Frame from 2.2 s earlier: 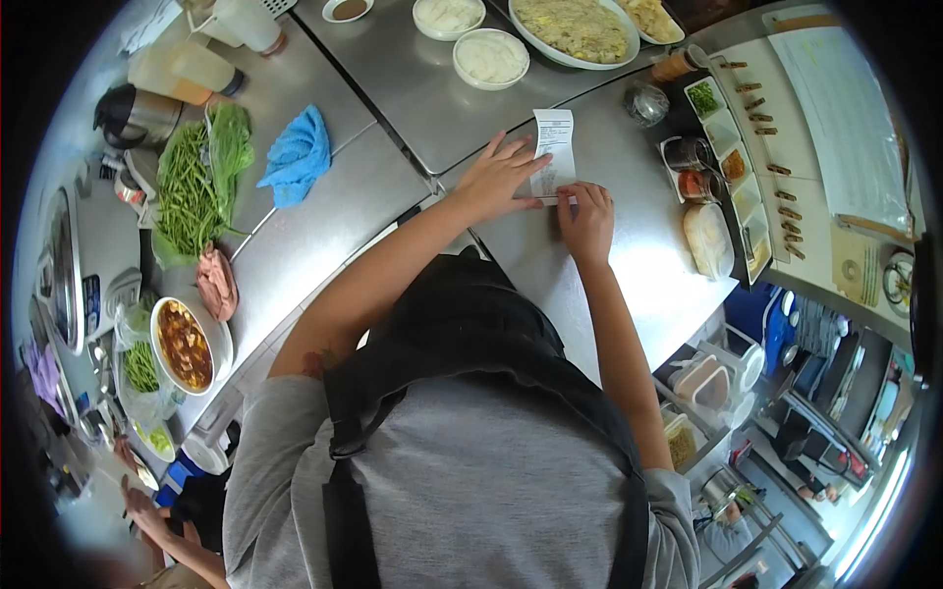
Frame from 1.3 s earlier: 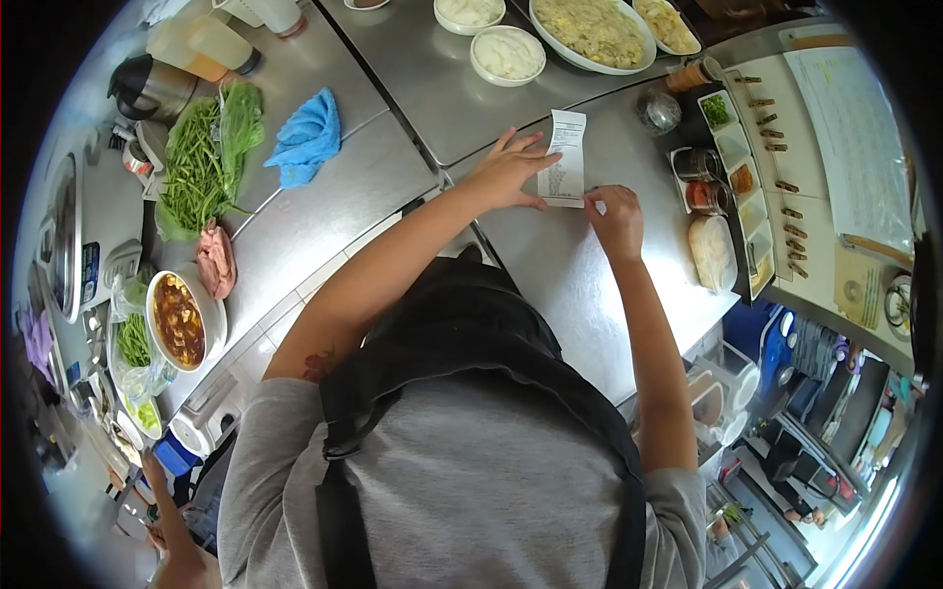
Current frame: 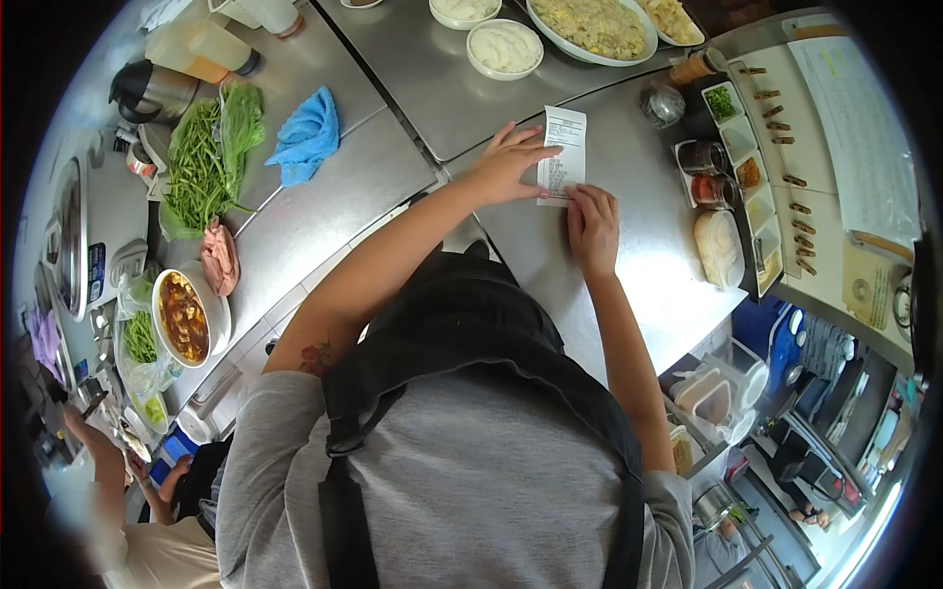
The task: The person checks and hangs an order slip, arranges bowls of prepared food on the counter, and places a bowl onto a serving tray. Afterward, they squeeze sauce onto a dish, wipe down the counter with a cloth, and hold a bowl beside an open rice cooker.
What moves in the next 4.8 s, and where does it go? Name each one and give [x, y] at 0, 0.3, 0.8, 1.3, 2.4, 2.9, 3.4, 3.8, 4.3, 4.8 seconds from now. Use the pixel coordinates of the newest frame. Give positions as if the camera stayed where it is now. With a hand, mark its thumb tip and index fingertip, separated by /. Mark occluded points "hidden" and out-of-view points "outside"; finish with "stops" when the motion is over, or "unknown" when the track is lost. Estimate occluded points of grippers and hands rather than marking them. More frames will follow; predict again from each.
right hand: [576, 203]/[575, 192] [574, 191]/[577, 186] [564, 172]/[568, 170] [557, 169]/[561, 168] [619, 187]/[625, 187] [624, 195]/[636, 189] [621, 195]/[632, 186] [626, 203]/[630, 196] [279, 325]/[278, 323] [206, 299]/[215, 282]

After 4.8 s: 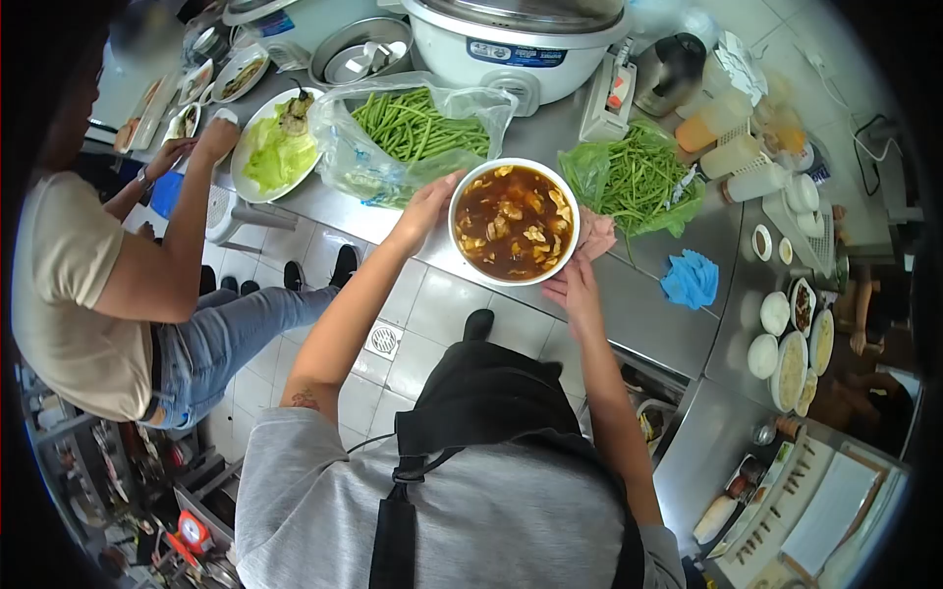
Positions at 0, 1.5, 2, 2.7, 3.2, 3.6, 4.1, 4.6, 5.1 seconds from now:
white bowl of brown noodle soup with underplate: [514, 222] [684, 382] [722, 431] [717, 422] [722, 429] stops
blue cloth: [690, 280] [690, 280] [690, 280] [690, 292] [684, 405] [661, 459] [730, 455] [723, 457] [665, 447]
left hand: [452, 176]/[467, 176] [674, 339]/[675, 338] [732, 397]/[727, 395] [698, 310]/[701, 303] [696, 417]/[700, 401] [658, 475]/[664, 466] [726, 400]/[728, 394] [722, 402]/[731, 389] [715, 403]/[722, 385]
right hand: [568, 257]/[566, 248] [710, 417]/[706, 398] [734, 463]/[728, 448] [712, 471]/[712, 460] [693, 462]/[696, 454] [681, 468]/[682, 456] [756, 448]/[749, 442] [740, 463]/[734, 451] [691, 451]/[685, 441]

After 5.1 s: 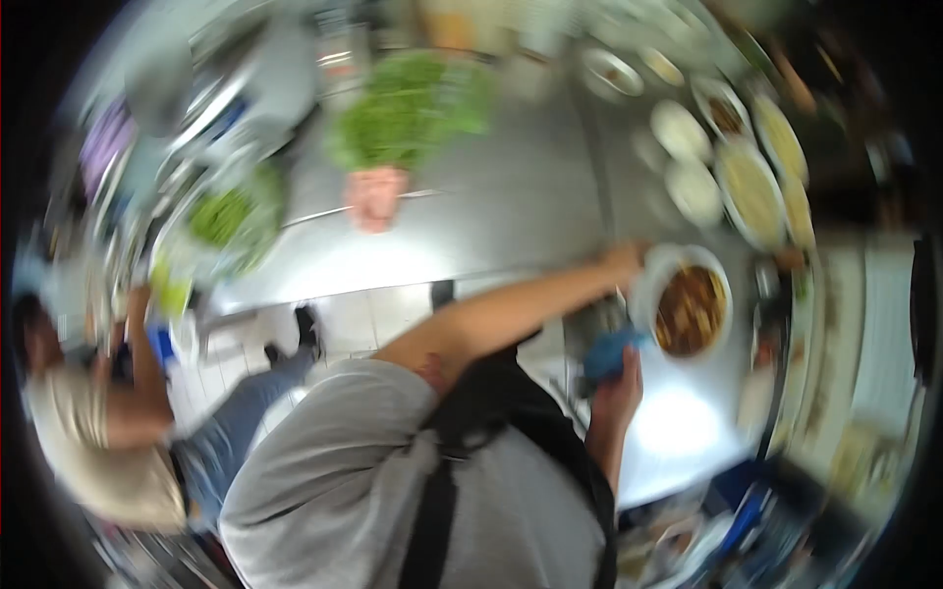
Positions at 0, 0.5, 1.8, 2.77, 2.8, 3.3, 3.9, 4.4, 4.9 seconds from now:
blue cloth: [613, 355] [458, 204] stops
metal tongs: hidden hidden hidden [716, 340] [717, 342] [780, 342] [758, 349] [745, 364] [693, 358]
left hand: [647, 276]/[651, 250] [155, 182]/[148, 185] [399, 332]/[416, 319] [536, 350]/[546, 349] [530, 346]/[537, 349] [505, 349]/[503, 346] [525, 329]/[521, 328] [487, 345]/[482, 342] [481, 354]/[475, 349]
right hand: [631, 351]/[625, 340] [447, 196]/[464, 173] [535, 274]/[502, 272] [729, 368]/[727, 369] [731, 370]/[728, 370] [763, 382]/[762, 381] [769, 389]/[773, 375] [731, 399]/[750, 381] [673, 390]/[690, 382]

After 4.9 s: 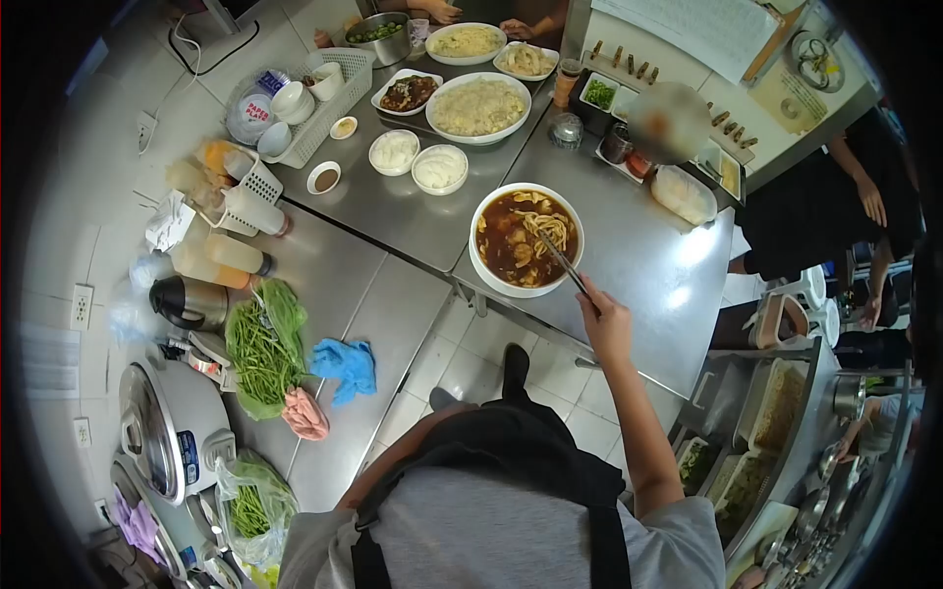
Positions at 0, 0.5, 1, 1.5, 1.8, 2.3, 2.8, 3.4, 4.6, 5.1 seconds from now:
white bowl of brown noodle soup with underplate: [526, 239] [526, 239] [526, 239] [526, 239] [526, 239] [526, 239] [526, 239] [525, 233] [525, 210] [525, 210]
metal tongs: [564, 262] [420, 273] [192, 560] hidden hidden hidden hidden hidden hidden hidden
left hand: [474, 423]/[472, 423] [435, 376]/[427, 338] [220, 568]/[216, 557] [196, 524]/[185, 515] [131, 489]/[122, 480] [418, 218]/[360, 195] [439, 168]/[371, 158] [473, 254]/[475, 247] [445, 240]/[448, 234] [448, 248]/[455, 250]
right hand: [583, 297]/[585, 276] [428, 332]/[437, 293] [271, 474]/[247, 447] [325, 414]/[321, 399] [474, 191]/[468, 199] [598, 106]/[603, 104] [589, 105]/[598, 102] [590, 97]/[592, 96] [541, 158]/[530, 154] [535, 204]/[539, 194]

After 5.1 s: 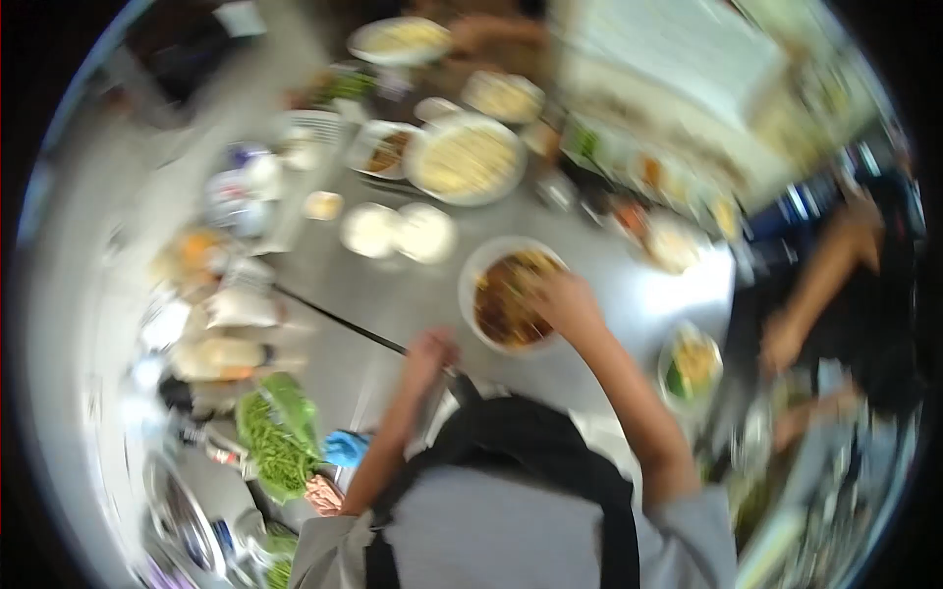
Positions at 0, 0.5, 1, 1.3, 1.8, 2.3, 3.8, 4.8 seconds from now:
blue cloth: [346, 449] [346, 449] [346, 449] [346, 449] [346, 449] [375, 432] [366, 410] [366, 410]
left hand: [443, 338]/[450, 337] [441, 346]/[448, 330] [441, 347]/[447, 334] [442, 348]/[448, 333] [444, 352]/[447, 338] [363, 432]/[357, 427] [329, 198]/[334, 186] [237, 140]/[244, 134]
right hand: [527, 302]/[530, 289] [526, 299]/[528, 289] [535, 287]/[532, 289] [537, 294]/[535, 296] [534, 285]/[535, 269] [382, 404]/[370, 395] [557, 311]/[554, 302] [791, 277]/[792, 293]

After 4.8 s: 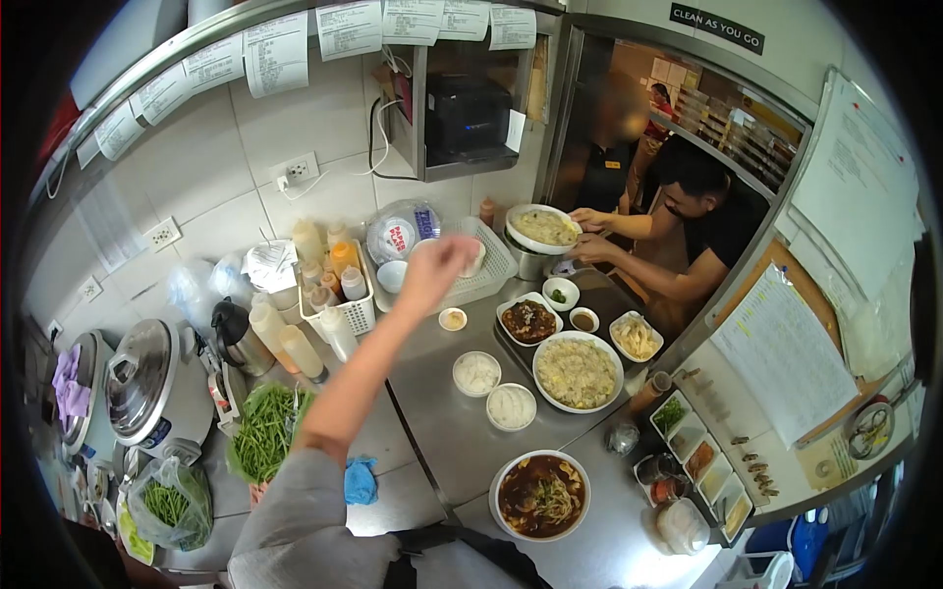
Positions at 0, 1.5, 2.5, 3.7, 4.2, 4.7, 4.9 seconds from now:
white bowl of brown noodle soup with underplate: [541, 495] [541, 495] [536, 489] [474, 376] stops
short white order slip: [464, 19] [462, 385] [417, 417] [452, 467] [450, 460] [452, 417] [471, 156]
wooden clothespin: hidden hidden [592, 497] [521, 404] stops
left hand: [465, 250]/[471, 248] [459, 409]/[445, 371] [403, 440]/[389, 402] [447, 478]/[446, 455] [451, 488]/[451, 459] [440, 423]/[455, 399] [430, 183]/[458, 168]
right hand: [753, 584]/outside [740, 440]/[746, 434] [550, 521]/[555, 514] [473, 466]/[475, 463] [450, 478]/[452, 475] [504, 497]/[515, 482] [504, 500]/[515, 488]

